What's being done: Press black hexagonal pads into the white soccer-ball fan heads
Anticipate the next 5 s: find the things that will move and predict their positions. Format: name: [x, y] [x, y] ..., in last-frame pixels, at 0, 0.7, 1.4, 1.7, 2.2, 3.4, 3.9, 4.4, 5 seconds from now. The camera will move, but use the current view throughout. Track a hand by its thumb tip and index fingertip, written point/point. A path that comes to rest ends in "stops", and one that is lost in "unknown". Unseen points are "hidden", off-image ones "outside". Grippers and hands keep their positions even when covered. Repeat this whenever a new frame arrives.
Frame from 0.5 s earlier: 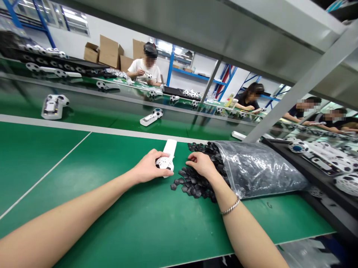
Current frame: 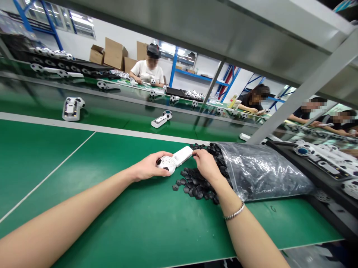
white soccer-ball handheld fan: [175, 160] [174, 160] [174, 159] [174, 159] [175, 159] [166, 155] stops
black hexagonal pad: [194, 154] [172, 166] [170, 169] [170, 169] [170, 169] hidden hidden hidden hidden
left hand: [171, 173]/[174, 156] [171, 174]/[169, 154] [171, 171]/[170, 157] [171, 171]/[171, 158] [170, 170]/[172, 157] [157, 145]/[162, 151] [153, 142]/[155, 144] [161, 151]/[159, 147] [162, 153]/[157, 145]
right hand: [194, 157]/[190, 155] [176, 167]/[171, 167] [173, 168]/[172, 168] [173, 168]/[174, 168] [172, 168]/[174, 169] [179, 162]/[182, 146] [175, 166]/[178, 149] [175, 168]/[177, 150] [175, 169]/[175, 151]

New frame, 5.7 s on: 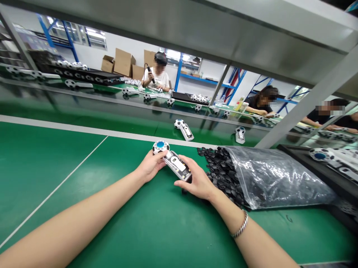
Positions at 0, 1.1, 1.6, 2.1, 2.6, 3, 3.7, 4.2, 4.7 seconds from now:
white soccer-ball handheld fan: [172, 160] [175, 157] [174, 156] [158, 144] [144, 132] stops
right hand: [176, 184]/[178, 157] [176, 190]/[180, 155] [177, 183]/[184, 152] [177, 182]/[183, 152] [180, 176]/[179, 158] [180, 176]/[178, 159] [180, 174]/[177, 160] [181, 176]/[177, 162] [181, 177]/[175, 163]

